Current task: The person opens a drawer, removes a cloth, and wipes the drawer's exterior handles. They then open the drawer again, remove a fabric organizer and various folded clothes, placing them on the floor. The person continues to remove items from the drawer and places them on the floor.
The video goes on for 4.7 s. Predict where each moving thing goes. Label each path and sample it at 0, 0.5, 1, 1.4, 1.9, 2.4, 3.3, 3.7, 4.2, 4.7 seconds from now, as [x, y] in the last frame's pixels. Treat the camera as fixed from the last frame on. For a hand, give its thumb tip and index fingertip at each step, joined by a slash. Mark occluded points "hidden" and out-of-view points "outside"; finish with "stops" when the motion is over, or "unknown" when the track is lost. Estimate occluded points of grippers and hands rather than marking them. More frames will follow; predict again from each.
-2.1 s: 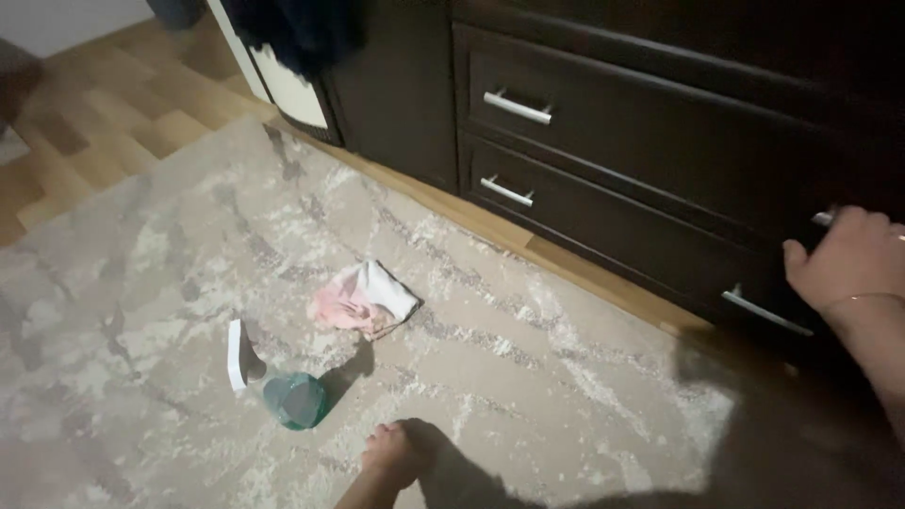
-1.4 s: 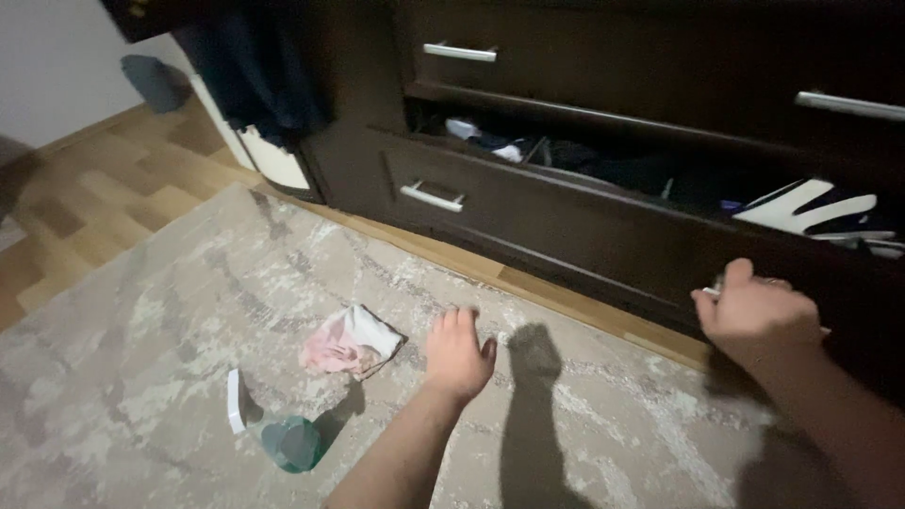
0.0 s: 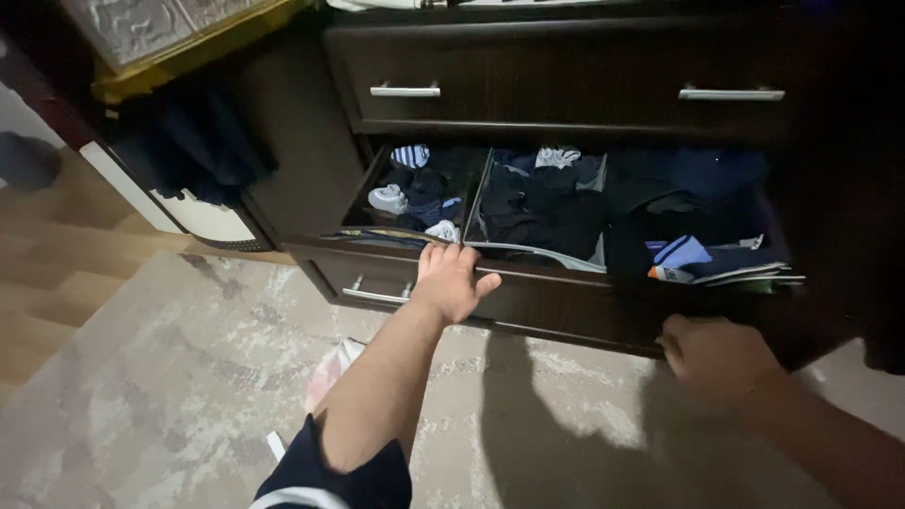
dark wooden drawer: [544, 304] [521, 305] stops
small black garment: [573, 229] [573, 229] [520, 414] [524, 443] [533, 467] stops
crumpled black garment: [520, 212] [520, 212] [520, 212] [520, 212] [520, 212] [579, 215] [545, 394] stops
folded black underwear: hidden hidden hidden hidden hidden hidden [528, 194] [528, 194] [565, 232] [525, 438]
left hand: [498, 280]/[475, 254] [511, 285]/[469, 248] [499, 281]/[466, 255] [499, 282]/[467, 258] [499, 284]/[465, 266] stops
right hand: [665, 347]/[674, 340] [579, 242]/[581, 225] [545, 450]/[553, 439] [536, 439]/[542, 439] [509, 237]/[523, 202] [596, 199]/[606, 197] [556, 219]/[555, 198] [554, 220]/[551, 193] [596, 226]/[603, 201] [528, 427]/[525, 417]

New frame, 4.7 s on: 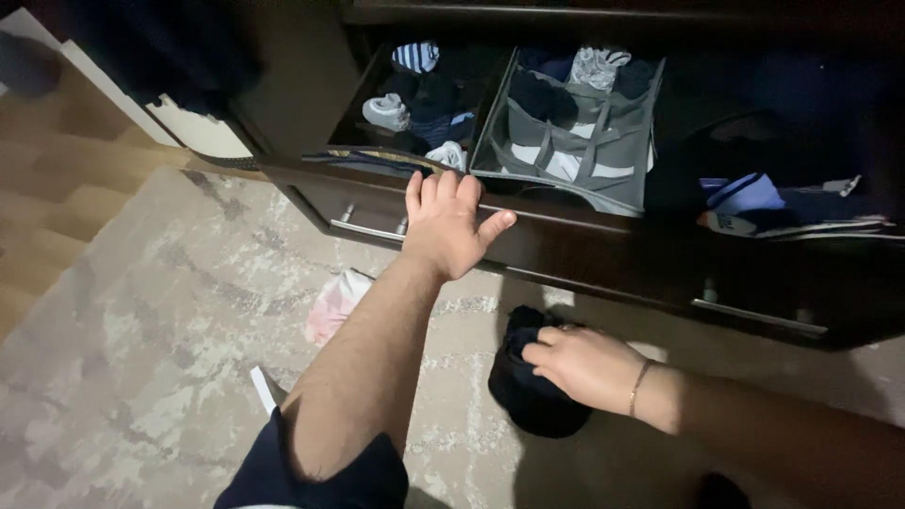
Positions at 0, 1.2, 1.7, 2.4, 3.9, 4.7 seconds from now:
folded black underwear: [537, 385] [433, 411] stops
dark charcoal underwear: [543, 96] [538, 84] [602, 71] [556, 252] [543, 408] [543, 408]
light gray patterned underwear: [600, 66] [600, 66] [600, 66] [600, 66] [572, 69] [542, 357]
left hand: [512, 218]/[475, 195] [505, 223]/[470, 201] [504, 221]/[466, 199] [497, 221]/[461, 195] [467, 189]/[457, 202] [467, 189]/[456, 198]
right hand: [541, 375]/[540, 364] [540, 110]/[557, 92] [641, 31]/outside [515, 397]/[497, 364] [562, 110]/[570, 94] [581, 369]/[538, 325]

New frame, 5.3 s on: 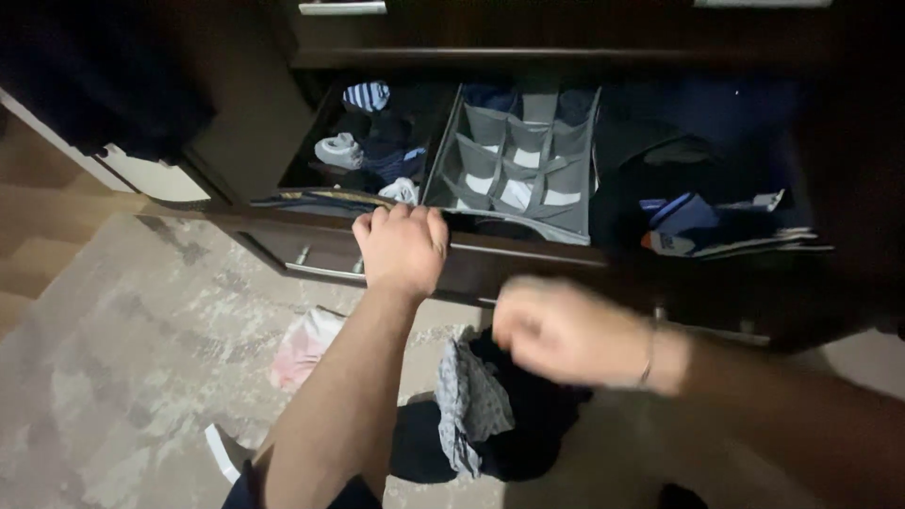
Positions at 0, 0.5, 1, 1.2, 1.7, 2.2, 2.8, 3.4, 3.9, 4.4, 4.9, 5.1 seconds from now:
dark underwear with orange tag: [575, 106] [575, 106] [563, 108] [561, 100] [542, 145] [544, 153] [528, 322] [489, 407] [492, 394] stops
navy blue underwear: [489, 98] [489, 98] [489, 98] [489, 98] [489, 98] [489, 98] [489, 98] [489, 98] [489, 98] [466, 103] [467, 95] [470, 82]
left hand: [436, 213]/[425, 223] [434, 222]/[425, 230] [433, 222]/[426, 231] [432, 221]/[425, 227] [430, 222]/[422, 231] [429, 222]/[421, 227] [426, 221]/[416, 227] [429, 220]/[418, 228] [424, 223]/[417, 231] [415, 220]/[410, 227] stops
right hand: [512, 339]/[509, 333] [551, 125]/[563, 114] [562, 127]/[575, 126] [571, 111]/[567, 114] [557, 131]/[566, 92] [542, 162]/[548, 141] [527, 305]/[526, 281] [479, 442]/[479, 436] [487, 133]/[492, 132] [463, 118]/[468, 95] [476, 110]/[484, 107] [495, 75]/[501, 75]

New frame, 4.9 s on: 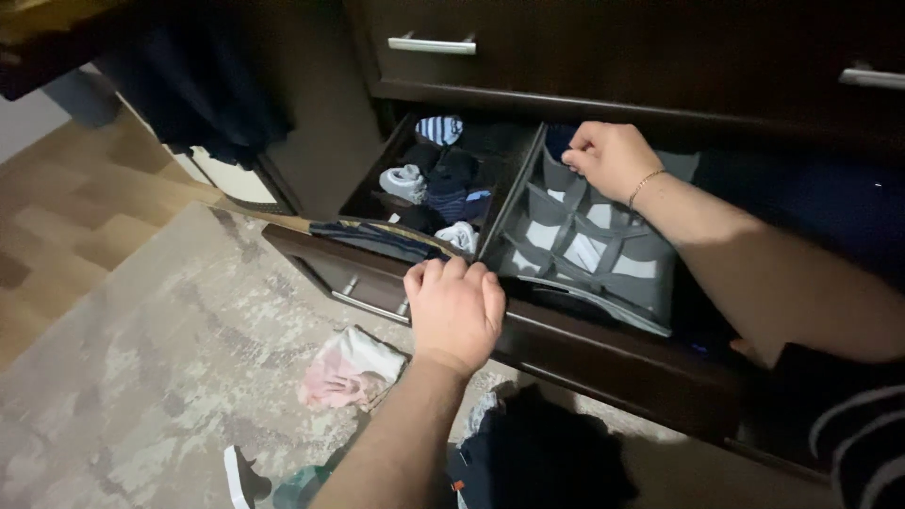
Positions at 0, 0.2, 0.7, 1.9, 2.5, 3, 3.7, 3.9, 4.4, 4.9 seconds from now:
gray fabric organizer: [594, 229] [594, 229] [594, 229] [594, 229] [620, 243] [632, 222] [329, 437] [229, 502] [87, 420] [32, 466]
navy blue underwear: [561, 141] [573, 131] [693, 416] [518, 491] stops
left hand: [493, 276]/[484, 282] [493, 277]/[484, 280] [494, 286]/[481, 288] [538, 283]/[538, 274] [552, 246]/[553, 233] [565, 159]/[566, 128] outside outside outside outside
right hand: [568, 157]/[576, 155] [603, 127]/[608, 127] [764, 213]/[771, 228] outside/[615, 497] [684, 304]/[689, 287] [778, 197]/[787, 183] outside outside/[348, 432] [179, 450]/[178, 416] outside

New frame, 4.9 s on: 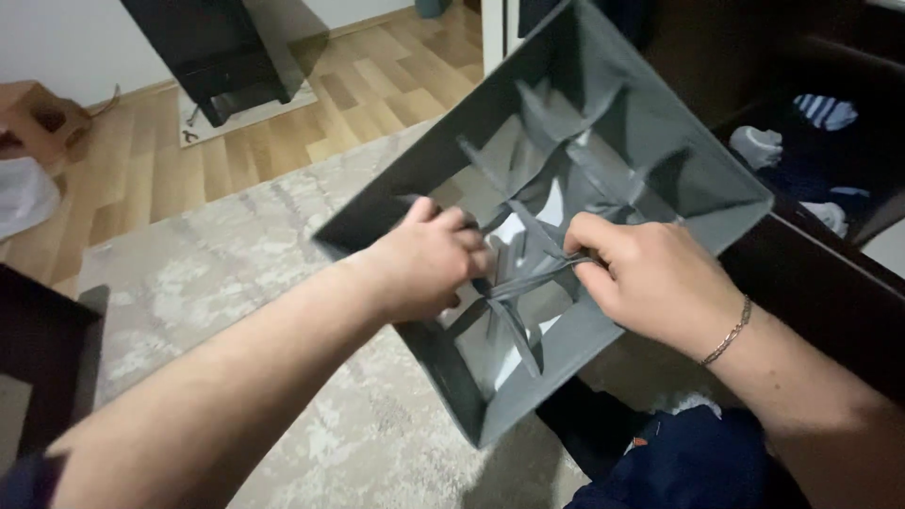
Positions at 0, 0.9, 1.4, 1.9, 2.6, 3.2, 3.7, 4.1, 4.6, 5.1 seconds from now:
gray fabric organizer: [544, 219] [355, 249] [334, 377] [373, 402] [377, 397] [397, 381] stops
white striped socks with yellow motif: [824, 216] [824, 216] [824, 216] [824, 216] [824, 216] [824, 216] [824, 216] [792, 226] [870, 156] [633, 297]
left hand: [461, 304]/[488, 269] [324, 331]/[304, 326] [282, 476]/[274, 381] [346, 506]/[351, 501] outside [482, 393]/[487, 386] [813, 248]/[779, 209] [808, 245]/[763, 213] [835, 214]/[756, 162] [633, 311]/[597, 276]
right hand: [582, 262]/[581, 245] [429, 340]/[435, 332] [400, 402]/[408, 397] [442, 410]/[442, 394] [455, 409]/[469, 405] [637, 343]/[621, 332] outside [790, 225]/[805, 223] outside [834, 167]/[823, 165]

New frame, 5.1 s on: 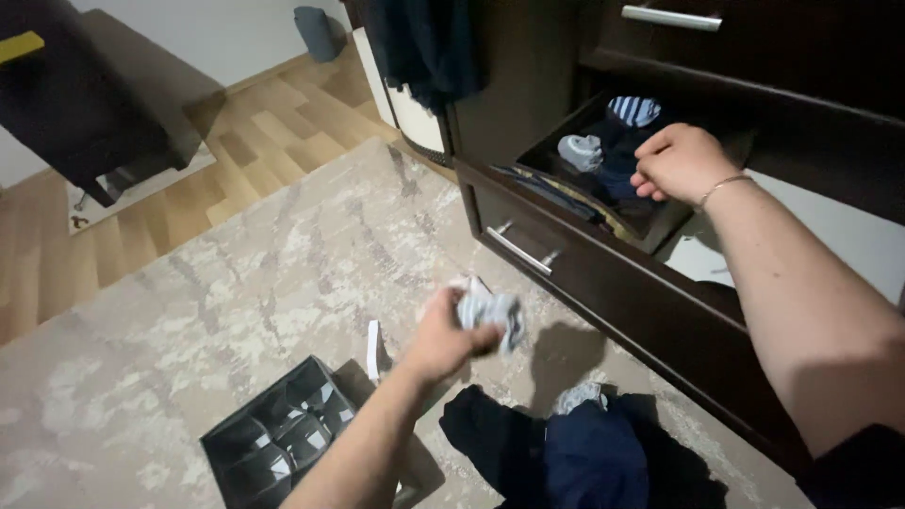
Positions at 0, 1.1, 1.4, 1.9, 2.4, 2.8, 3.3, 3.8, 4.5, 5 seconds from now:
white striped socks with yellow motif: [488, 314] [438, 487] stops
black socks: hidden [581, 159] [501, 214] [468, 430] hidden hidden hidden hidden [464, 507] [464, 507]
rolled light gray socks: [580, 151] [580, 151] [580, 151] [580, 151] [580, 151] [580, 151] [595, 157] [591, 133] [441, 353] hidden
left hand: [497, 325]/[468, 296] [493, 349]/[486, 350] [480, 224]/[451, 212] [449, 393]/[440, 392] [564, 255]/[556, 250] [646, 226]/[632, 214] [657, 222]/[641, 209] [600, 212]/[573, 181] [454, 357]/[423, 331] [453, 423]/[402, 403]
right hand: [642, 158]/[637, 158] [604, 122]/[610, 124] [531, 181]/[538, 177] [507, 272]/[500, 260] [663, 217]/[665, 214] [656, 178]/[647, 170] [607, 163]/[610, 158] [608, 141]/[611, 142] [527, 256]/[519, 248] [655, 192]/[651, 184]

